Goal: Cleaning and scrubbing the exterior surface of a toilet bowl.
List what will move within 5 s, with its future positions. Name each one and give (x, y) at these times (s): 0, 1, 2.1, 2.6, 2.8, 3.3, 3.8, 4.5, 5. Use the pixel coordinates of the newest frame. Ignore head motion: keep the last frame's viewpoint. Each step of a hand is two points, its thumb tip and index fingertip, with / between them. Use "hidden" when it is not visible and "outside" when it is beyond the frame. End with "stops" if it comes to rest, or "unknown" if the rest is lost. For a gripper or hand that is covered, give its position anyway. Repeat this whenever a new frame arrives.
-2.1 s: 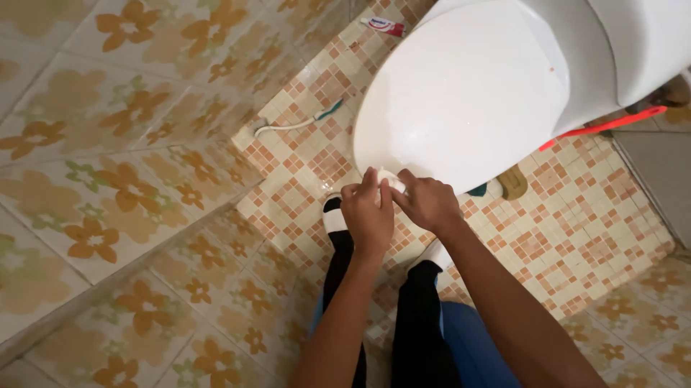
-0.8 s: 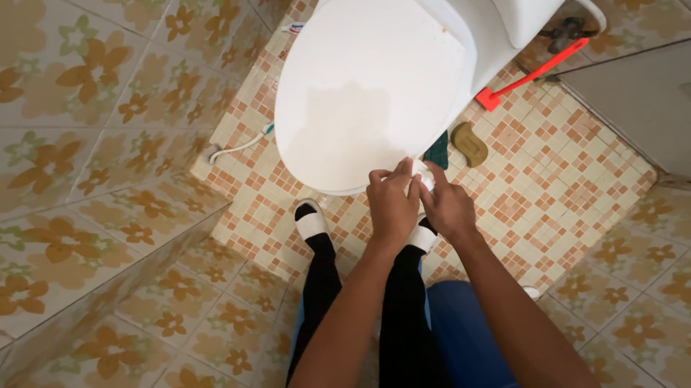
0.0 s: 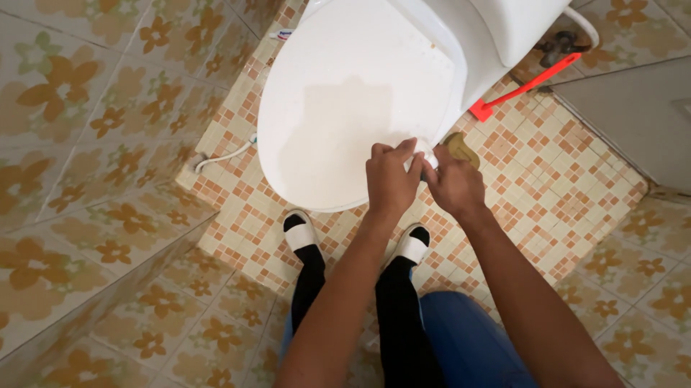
clear spray bottle with white trigger: (431, 161) (425, 156) (332, 213) (291, 246) (282, 256) (296, 256) (343, 238) (413, 190) (432, 183)
left hand: (421, 156)/(415, 140) (417, 159)/(403, 143) (323, 225)/(305, 206) (286, 260)/(269, 244) (276, 272)/(257, 256) (289, 270)/(275, 254) (336, 250)/(324, 230) (403, 210)/(390, 182) (423, 200)/(412, 170)
right hand: (422, 161)/(431, 149) (416, 159)/(429, 146) (319, 220)/(335, 195) (284, 256)/(293, 230) (277, 266)/(282, 235) (290, 263)/(295, 232) (338, 243)/(345, 217) (400, 195)/(415, 172) (418, 187)/(434, 165)

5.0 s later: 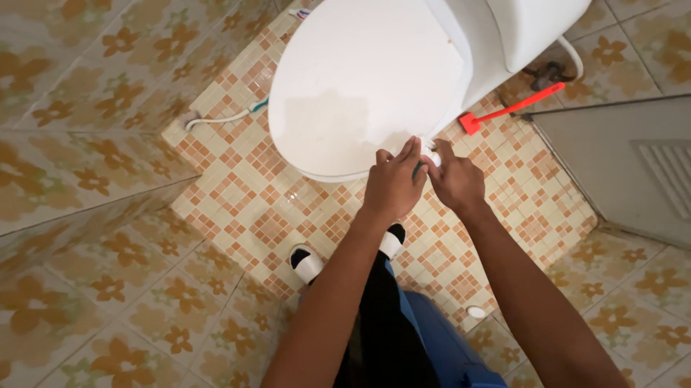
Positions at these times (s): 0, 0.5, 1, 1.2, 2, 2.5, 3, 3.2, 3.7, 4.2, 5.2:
clear spray bottle with white trigger: (433, 158) (439, 155) (442, 154) (444, 154) (436, 135) (413, 132) (383, 141) (376, 155) (371, 169) (370, 171) (367, 173)
left hand: (425, 170)/(418, 141) (431, 167)/(426, 138) (433, 169)/(428, 138) (434, 170)/(429, 138) (425, 156)/(419, 119) (401, 161)/(392, 121) (371, 170)/(357, 133) (362, 173)/(348, 141) (358, 179)/(342, 150) (357, 176)/(343, 148) (353, 175)/(342, 154)
right hand: (420, 159)/(437, 143) (427, 155)/(442, 147) (429, 153)/(445, 147) (428, 155)/(448, 151) (423, 138)/(439, 124) (398, 138)/(413, 111) (366, 146)/(389, 128) (361, 160)/(382, 144) (361, 174)/(373, 156) (360, 174)/(375, 149) (353, 177)/(375, 161)

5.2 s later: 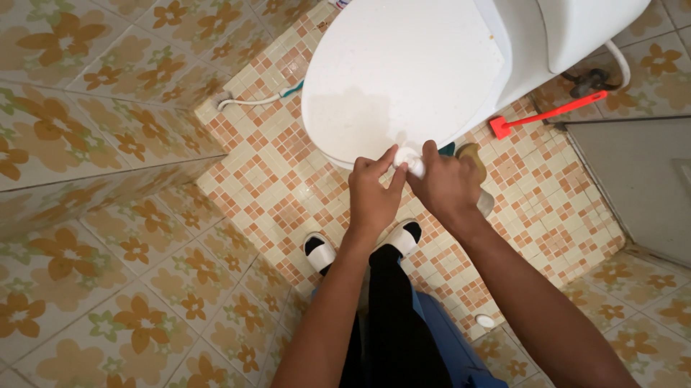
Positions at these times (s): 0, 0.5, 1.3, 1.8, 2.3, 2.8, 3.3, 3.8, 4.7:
clear spray bottle with white trigger: (418, 168) (408, 175) (406, 180) (403, 179) (397, 174) (387, 165) (367, 163) (331, 172) (317, 204)
left hand: (406, 167)/(396, 146) (386, 164)/(381, 145) (385, 162)/(381, 140) (382, 168)/(374, 147) (380, 163)/(368, 142) (367, 156)/(352, 138) (344, 159)/(332, 138) (310, 170)/(295, 147) (300, 206)/(286, 180)
right hand: (403, 171)/(427, 157) (401, 187)/(412, 141) (386, 186)/(412, 139) (386, 188)/(405, 143) (381, 179)/(395, 143) (373, 173)/(380, 134) (350, 167)/(359, 126) (311, 175)/(320, 142) (304, 204)/(313, 184)

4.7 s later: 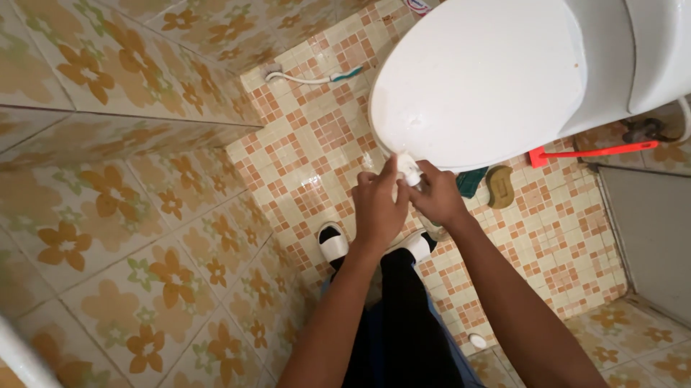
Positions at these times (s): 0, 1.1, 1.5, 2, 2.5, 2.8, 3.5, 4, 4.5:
clear spray bottle with white trigger: (418, 185) (547, 210) (581, 216) (620, 243) (617, 269) (592, 270) (573, 261) (571, 240) (571, 240)
red long-handled scrub brush: (594, 153) (594, 153) (594, 153) (594, 153) (594, 153) (594, 153) (594, 153) (594, 153) (601, 189)
left hand: (404, 184)/(395, 156) (524, 200)/(523, 170) (554, 208)/(554, 180) (604, 241)/(609, 229) (595, 262)/(610, 259) (575, 260)/(582, 259) (558, 253)/(573, 244) (566, 210)/(590, 188) (577, 212)/(598, 188)
right hand: (401, 183)/(409, 166) (510, 197)/(524, 167) (537, 203)/(548, 181) (568, 237)/(596, 223) (589, 262)/(603, 257) (576, 262)/(580, 260) (555, 257)/(565, 254) (595, 211)/(607, 196) (597, 193)/(598, 190)

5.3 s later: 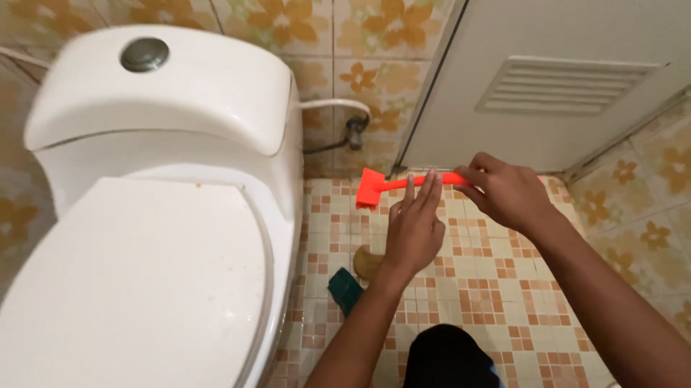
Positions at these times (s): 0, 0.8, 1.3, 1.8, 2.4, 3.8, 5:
red long-handled scrub brush: (423, 181) (275, 162) (260, 165) (198, 148) (215, 159) (159, 158) (296, 193)
left hand: (432, 219)/(438, 176) (244, 212)/(222, 168) (218, 220)/(190, 176) (144, 183)/(135, 152) (172, 199)/(159, 168) (105, 209)/(84, 170) (267, 262)/(251, 216)
right hand: (459, 187)/(460, 174) (285, 189)/(280, 169) (249, 210)/(239, 181) (143, 190)/(146, 164) (177, 205)/(177, 172) (115, 204)/(121, 175) (278, 264)/(284, 227)

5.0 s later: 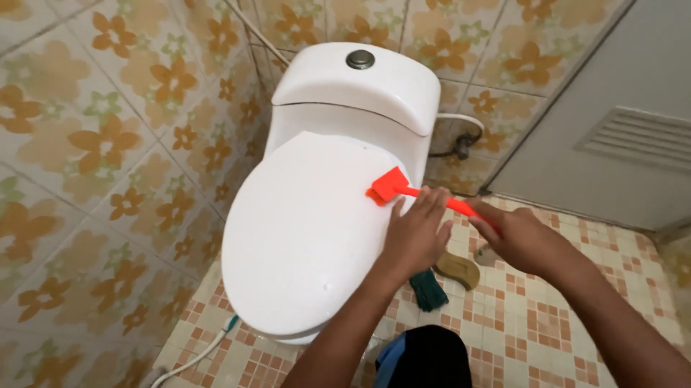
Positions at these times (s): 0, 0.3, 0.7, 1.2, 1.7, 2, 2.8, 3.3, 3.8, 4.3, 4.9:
red long-handled scrub brush: (437, 199) (444, 205) (448, 202) (439, 201) (429, 185) (427, 160) (428, 137) (420, 141) (390, 108) (392, 116) (391, 126)
left hand: (448, 225)/(444, 192) (453, 230)/(450, 198) (453, 227)/(444, 190) (447, 221)/(433, 188) (440, 198)/(425, 175) (431, 170)/(415, 153) (428, 149)/(402, 146) (430, 146)/(393, 154) (393, 118)/(360, 119) (402, 122)/(366, 123) (402, 122)/(366, 117)
right hand: (468, 223)/(466, 204) (477, 228)/(471, 207) (491, 229)/(487, 211) (476, 224)/(474, 207) (464, 208)/(460, 196) (459, 183)/(451, 170) (479, 163)/(450, 144) (462, 149)/(440, 154) (408, 111)/(422, 137) (414, 122)/(435, 146) (417, 136)/(432, 159)

